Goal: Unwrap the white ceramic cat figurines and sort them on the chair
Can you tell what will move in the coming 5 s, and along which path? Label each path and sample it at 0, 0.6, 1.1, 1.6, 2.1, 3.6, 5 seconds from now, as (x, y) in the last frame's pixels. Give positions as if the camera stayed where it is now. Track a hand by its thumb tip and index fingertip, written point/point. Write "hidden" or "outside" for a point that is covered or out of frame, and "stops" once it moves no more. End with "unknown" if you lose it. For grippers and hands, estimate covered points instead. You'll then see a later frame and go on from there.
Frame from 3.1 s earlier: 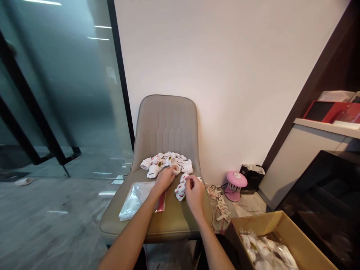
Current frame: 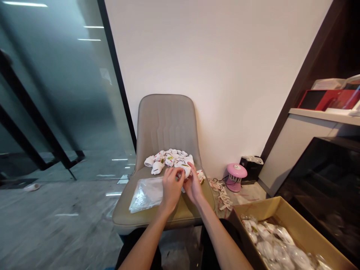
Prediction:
white ceramic cat figurine: (186, 171) (186, 170) (183, 171) (184, 173) (189, 171) (189, 169) (192, 175)
left hand: (183, 172)/(184, 172) (182, 171)/(182, 168) (180, 169)/(179, 165) (182, 170)/(181, 168) (186, 174)/(185, 176) (187, 171)/(188, 175) (192, 178)/(192, 180)
right hand: (191, 168)/(189, 162) (187, 170)/(189, 162) (183, 171)/(183, 166) (190, 168)/(184, 166) (192, 168)/(191, 164) (194, 164)/(190, 160) (196, 169)/(193, 170)

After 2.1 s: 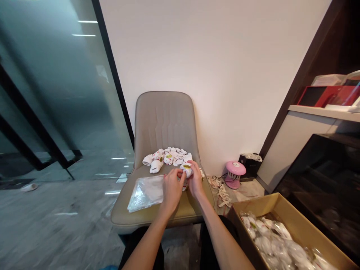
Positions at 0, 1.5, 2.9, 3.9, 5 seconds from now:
white ceramic cat figurine: (187, 170) (188, 168) (191, 174) (167, 162) (177, 173)
left hand: (184, 173)/(184, 175) (186, 170)/(186, 174) (191, 177)/(191, 179) (173, 164)/(168, 164) (175, 166)/(173, 166)
right hand: (191, 166)/(189, 163) (192, 162)/(189, 159) (195, 168)/(191, 168) (199, 167)/(199, 164) (192, 159)/(194, 159)

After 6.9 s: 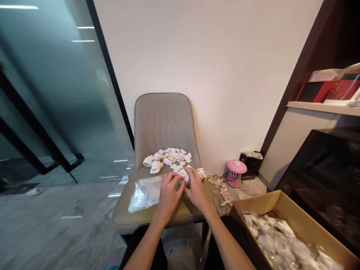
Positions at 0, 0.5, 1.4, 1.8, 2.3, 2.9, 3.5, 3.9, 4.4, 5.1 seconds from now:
white ceramic cat figurine: (183, 175) (184, 176) (182, 176) (183, 175) (181, 172) (181, 172) (183, 172) (182, 173) (175, 183) (170, 181)
left hand: (184, 180)/(185, 178) (182, 178)/(183, 176) (181, 177)/(181, 178) (182, 176)/(180, 177) (182, 173)/(181, 179) (181, 174)/(181, 178) (176, 172)/(176, 174) (168, 170)/(173, 167) (169, 172)/(176, 174) (163, 169)/(171, 173)
right hand: (186, 183)/(183, 168) (185, 184)/(182, 168) (185, 184)/(179, 169) (184, 181)/(182, 165) (184, 176)/(180, 165) (184, 174)/(181, 164) (181, 177)/(187, 162) (181, 180)/(183, 165) (174, 190)/(175, 178) (168, 188)/(170, 180)

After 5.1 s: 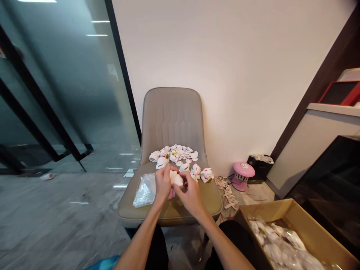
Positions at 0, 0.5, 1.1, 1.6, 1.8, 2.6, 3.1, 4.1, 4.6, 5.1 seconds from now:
white ceramic cat figurine: (177, 178) (204, 159) (202, 162) stops
white ceramic cat figurine: hidden (163, 153) (166, 153) (206, 156) (211, 161) (205, 164) (201, 166) (197, 170) stops
small white round plug: hidden hidden hidden hidden hidden (172, 158) (186, 169) (192, 169) hidden hidden
left hand: (170, 166)/(178, 170) (169, 162)/(171, 153) (173, 156)/(174, 154) (191, 157)/(190, 149) (174, 161)/(180, 158) (175, 160)/(175, 161) (190, 170)/(189, 166) (194, 174)/(191, 169) (198, 182)/(197, 166) (192, 172)/(193, 173)
right hand: (175, 185)/(177, 177) (204, 156)/(206, 155) (203, 153)/(205, 150) (210, 155)/(208, 154) (216, 160)/(213, 161) (213, 161)/(206, 163) (208, 165)/(200, 165) (202, 166)/(197, 164) unknown

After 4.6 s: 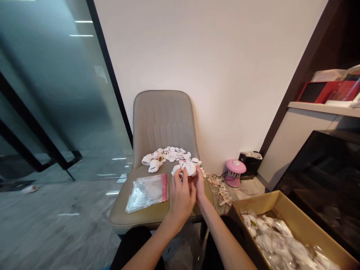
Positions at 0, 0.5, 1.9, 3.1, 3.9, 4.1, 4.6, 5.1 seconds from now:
white ceramic cat figurine: (190, 170) (187, 170) (182, 172) (181, 173) (177, 172) (176, 173) (176, 176) (178, 176)
left hand: (190, 183)/(188, 168) (184, 174)/(185, 174) (180, 174)/(178, 180) (179, 174)/(177, 180) (175, 170)/(175, 166) (177, 172)/(178, 167) (170, 169)/(175, 173) (173, 170)/(177, 170)

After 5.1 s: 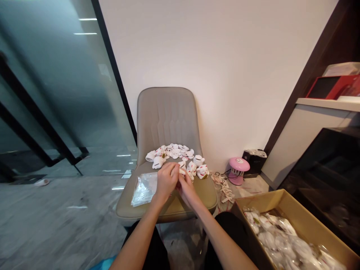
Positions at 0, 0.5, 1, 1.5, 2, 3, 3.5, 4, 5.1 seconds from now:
white ceramic cat figurine: (181, 173) (176, 172) (175, 175) (183, 170) (188, 171) (188, 170) (186, 169) (186, 169) (197, 185)
left hand: (177, 166)/(181, 167) (175, 167)/(179, 163) (170, 167)/(175, 172) (178, 168)/(183, 162) (185, 172)/(186, 167) (188, 171)/(186, 173) (185, 170)/(185, 175) (182, 171)/(182, 174) (157, 165)/(153, 163)
right hand: (178, 173)/(177, 168) (176, 175)/(175, 169) (173, 177)/(173, 172) (189, 165)/(185, 166) (192, 163)/(187, 165) stops

